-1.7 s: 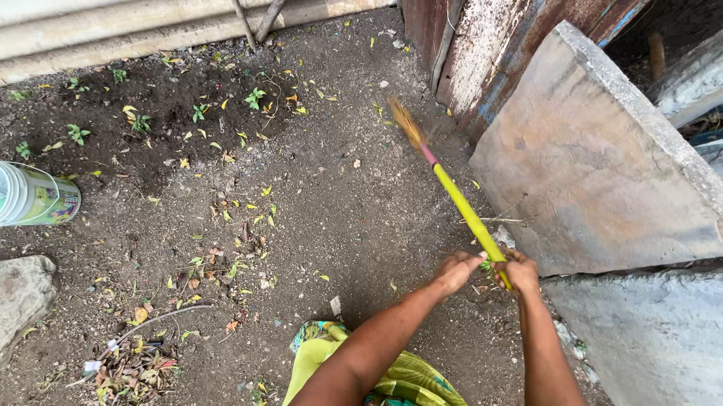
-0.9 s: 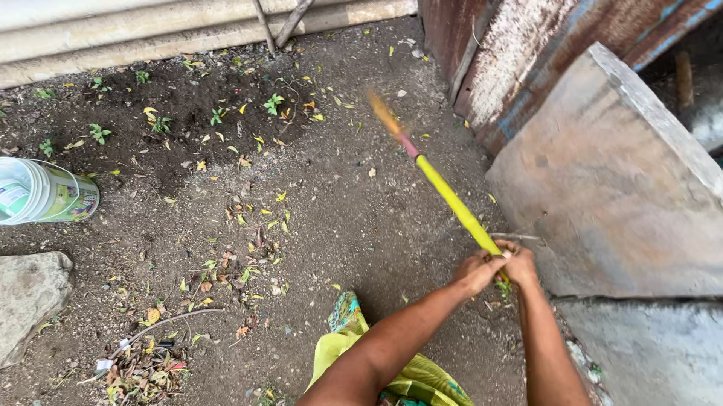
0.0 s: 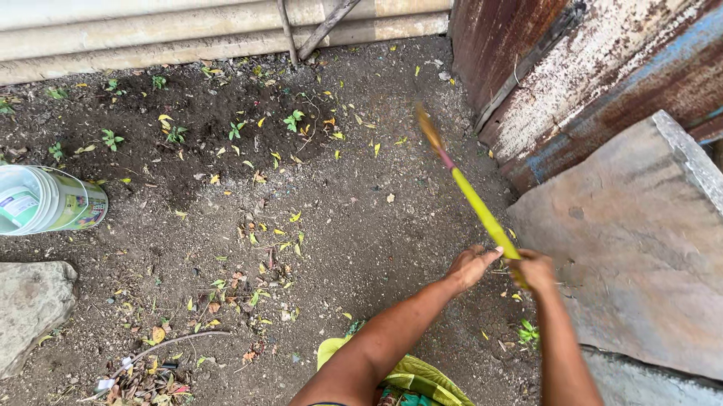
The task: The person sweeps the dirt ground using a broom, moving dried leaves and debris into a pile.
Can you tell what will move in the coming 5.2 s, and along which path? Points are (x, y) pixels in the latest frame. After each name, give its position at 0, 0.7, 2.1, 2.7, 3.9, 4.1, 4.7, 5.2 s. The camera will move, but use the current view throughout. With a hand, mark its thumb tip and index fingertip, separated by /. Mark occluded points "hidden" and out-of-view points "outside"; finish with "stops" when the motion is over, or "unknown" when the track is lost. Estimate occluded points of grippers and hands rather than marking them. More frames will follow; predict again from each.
grass broom with yellow handle: (468, 192) (429, 169) (411, 176) (411, 185) (415, 207) (411, 210) (439, 171) (428, 163)
left hand: (501, 250)/(479, 246) (487, 202)/(477, 202) (441, 165)/(435, 171) (438, 197)/(437, 203) (431, 231)/(432, 249) (427, 230)/(433, 245) (483, 208)/(480, 216) (492, 192)/(486, 200)
right hand: (507, 262)/(512, 252) (486, 202)/(481, 193) (432, 166)/(436, 163) (428, 191)/(434, 181) (427, 235)/(423, 239) (432, 239)/(429, 239) (464, 201)/(460, 191) (496, 193)/(481, 176)

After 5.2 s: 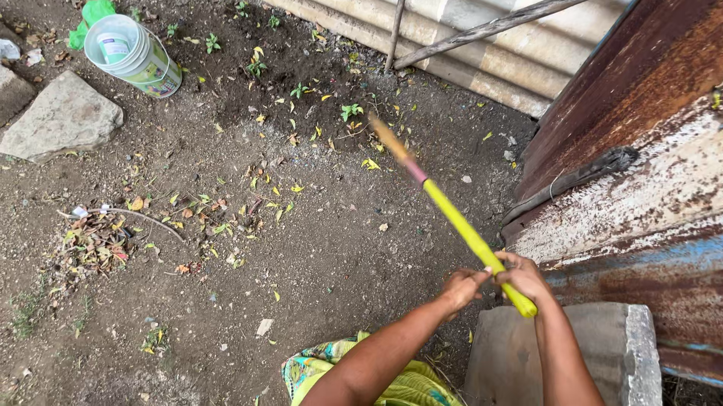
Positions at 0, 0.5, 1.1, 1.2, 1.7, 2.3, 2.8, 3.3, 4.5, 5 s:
grass broom with yellow handle: (448, 211) (440, 200) (462, 206) (449, 215) (454, 209) (431, 208) (371, 220) (326, 224) (335, 202) (336, 193)
left hand: (489, 272)/(483, 278) (477, 269)/(469, 272) (475, 267)/(473, 275) (465, 267)/(465, 276) (450, 260)/(450, 269) (427, 261)/(427, 271) (413, 278)/(416, 281) (361, 272)/(355, 275) (387, 265)/(378, 264) (394, 247)/(382, 246)
right hand: (496, 278)/(494, 255) (468, 252)/(467, 232) (475, 266)/(477, 254) (463, 271)/(464, 261) (488, 276)/(484, 264) (453, 269)/(453, 262) (403, 274)/(397, 273) (353, 266)/(350, 267) (381, 250)/(379, 231) (368, 234)/(366, 227)

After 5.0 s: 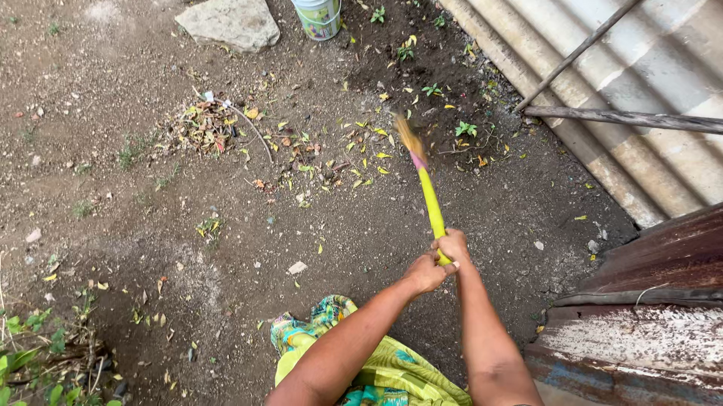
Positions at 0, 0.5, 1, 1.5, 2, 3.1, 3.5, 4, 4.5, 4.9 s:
grass broom with yellow handle: (428, 192) (436, 196) (437, 192) (401, 179) (370, 181) (335, 220) (291, 176) (286, 198) (265, 220) (270, 202)
scattered dried leaves and debris: (341, 158) (342, 161) (342, 164) (338, 163) (327, 163) (306, 160) (297, 153) (295, 150) (296, 146) (286, 149)
left hand: (458, 267)/(444, 261) (449, 257)/(433, 249) (441, 261)/(420, 252) (424, 261)/(409, 252) (404, 258)/(384, 249) (319, 238)/(308, 235) (293, 229)/(283, 228) (277, 229)/(270, 232) (245, 239)/(229, 245) (244, 243)/(230, 254)
right hand: (433, 244)/(434, 237) (425, 234)/(431, 233) (420, 236)/(425, 232) (398, 236)/(402, 224) (381, 237)/(383, 228) (311, 235)/(307, 235) (293, 222)/(287, 225) (285, 221)/(274, 225) (259, 233)/(240, 239) (254, 240)/(243, 245)

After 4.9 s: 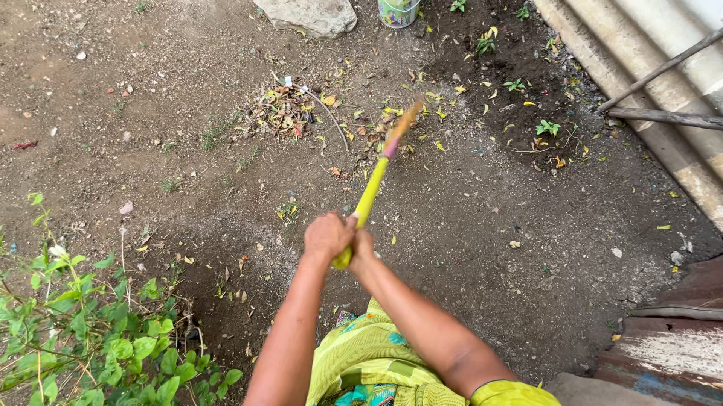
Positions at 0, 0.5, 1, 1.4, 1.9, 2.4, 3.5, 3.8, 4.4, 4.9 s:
grass broom with yellow handle: (375, 180) (336, 185) (361, 224) (351, 187) (420, 186) (442, 158) (520, 166) (489, 167) (521, 178) (531, 169)
scattered dried leaves and debris: (382, 130) (393, 133) (389, 130) (394, 125) (410, 117) (417, 110) (422, 109) (414, 109) stops
left hand: (357, 218)/(339, 229) (346, 228)/(332, 238) (335, 231)/(315, 251) (365, 230)/(345, 238) (412, 237)/(394, 233) (478, 225)/(461, 225) (538, 231)/(509, 213) (543, 239)/(522, 225) (547, 253)/(519, 223) (542, 252)/(519, 222)
right hand: (352, 218)/(341, 222) (339, 236)/(332, 240) (321, 240)/(313, 242) (353, 229)/(346, 233) (394, 222)/(386, 225) (456, 222)/(451, 219) (500, 207)/(501, 208) (507, 215)/(505, 209) (516, 222)/(515, 218) (512, 220)/(519, 216)

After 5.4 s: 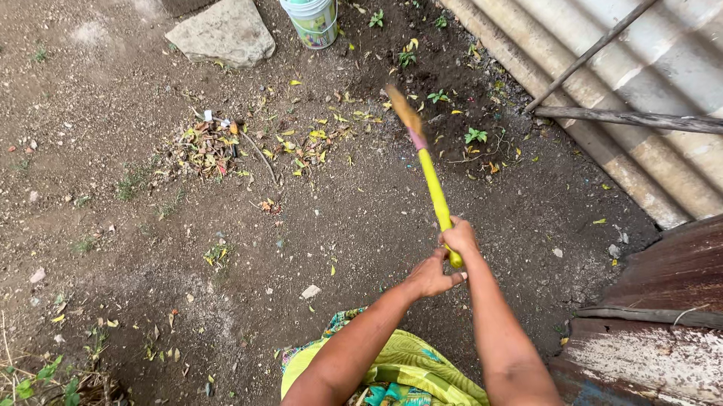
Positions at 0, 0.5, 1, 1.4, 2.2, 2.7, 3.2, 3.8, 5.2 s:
grass broom with yellow handle: (430, 175) (385, 185) (400, 178) (388, 167) (385, 195) (376, 183) (347, 195) (319, 195) (368, 167)
scattered dried leaves and debris: (314, 144) (312, 146) (311, 140) (311, 146) (315, 150) (311, 146) (296, 150) (280, 147) (286, 129)
left hand: (463, 278)/(443, 250) (449, 267)/(427, 240) (431, 246)/(408, 229) (445, 249)/(418, 230) (417, 233)/(401, 233) (407, 233)/(388, 236) (387, 235)/(375, 240) (367, 240)/(353, 244) (406, 208)/(391, 213)
right hand: (442, 238)/(449, 216) (424, 237)/(419, 219) (401, 219)/(405, 213) (413, 222)/(413, 205) (392, 232)/(389, 224) (392, 229)/(386, 223) (385, 237)/(378, 237) (363, 235)/(352, 233) (401, 212)/(395, 207)

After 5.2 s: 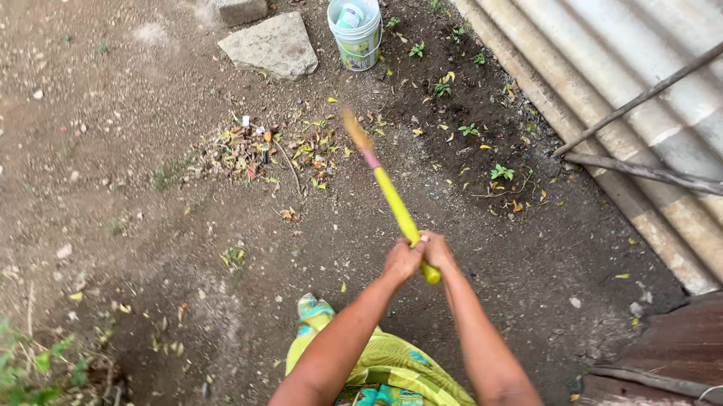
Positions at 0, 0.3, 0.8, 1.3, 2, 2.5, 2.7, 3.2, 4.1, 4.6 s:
grass broom with yellow handle: (390, 194) (422, 191) (388, 183) (395, 195) (416, 178) (447, 153) (439, 170) (435, 147) (386, 171) (388, 169)
scattered dried leaves and debris: (315, 151) (307, 152) (298, 159) (301, 158) (309, 154) (318, 154) (320, 154) (321, 153) (312, 157) (308, 155)
left hand: (424, 240)/(409, 242) (420, 241)/(408, 240) (428, 247)/(425, 248) (420, 246)/(415, 255) (425, 231)/(422, 240) (483, 222)/(476, 229) (472, 223)/(467, 229) (479, 218)/(474, 225) (438, 213)/(433, 219) (432, 211)/(431, 217)
right hand: (419, 241)/(412, 235) (420, 234)/(425, 226) (418, 242)/(426, 221) (416, 244)/(419, 230) (423, 220)/(427, 216) (479, 208)/(481, 192) (448, 215)/(451, 208) (467, 199)/(469, 182) (414, 212)/(413, 204) (415, 208)/(413, 202)

